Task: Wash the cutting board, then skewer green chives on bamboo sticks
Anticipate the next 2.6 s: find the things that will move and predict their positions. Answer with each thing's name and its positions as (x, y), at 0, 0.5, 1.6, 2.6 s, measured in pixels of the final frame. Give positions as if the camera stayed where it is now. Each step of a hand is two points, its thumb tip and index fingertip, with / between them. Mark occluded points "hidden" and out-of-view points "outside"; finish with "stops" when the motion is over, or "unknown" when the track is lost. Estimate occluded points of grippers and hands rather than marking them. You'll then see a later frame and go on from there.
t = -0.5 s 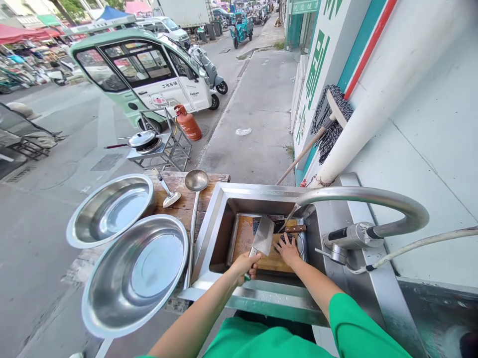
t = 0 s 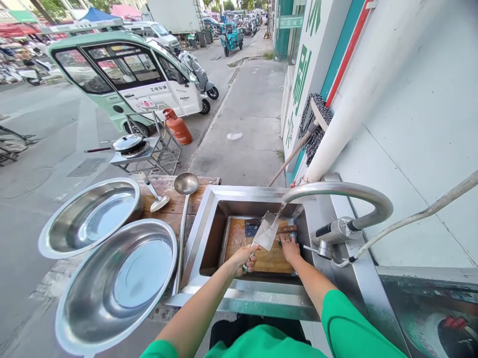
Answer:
all-steel silver cleaver: (264, 235) (271, 239) (263, 240) (251, 236)
steel wool scrubber: (286, 239) (283, 220) (280, 227) (259, 228)
left hand: (258, 242)/(259, 248) (268, 256)/(264, 249) (253, 261)/(252, 256) (244, 246)/(244, 247)
right hand: (286, 246)/(282, 236) (274, 229)/(273, 226) (280, 217)/(278, 221) (259, 228)/(260, 232)

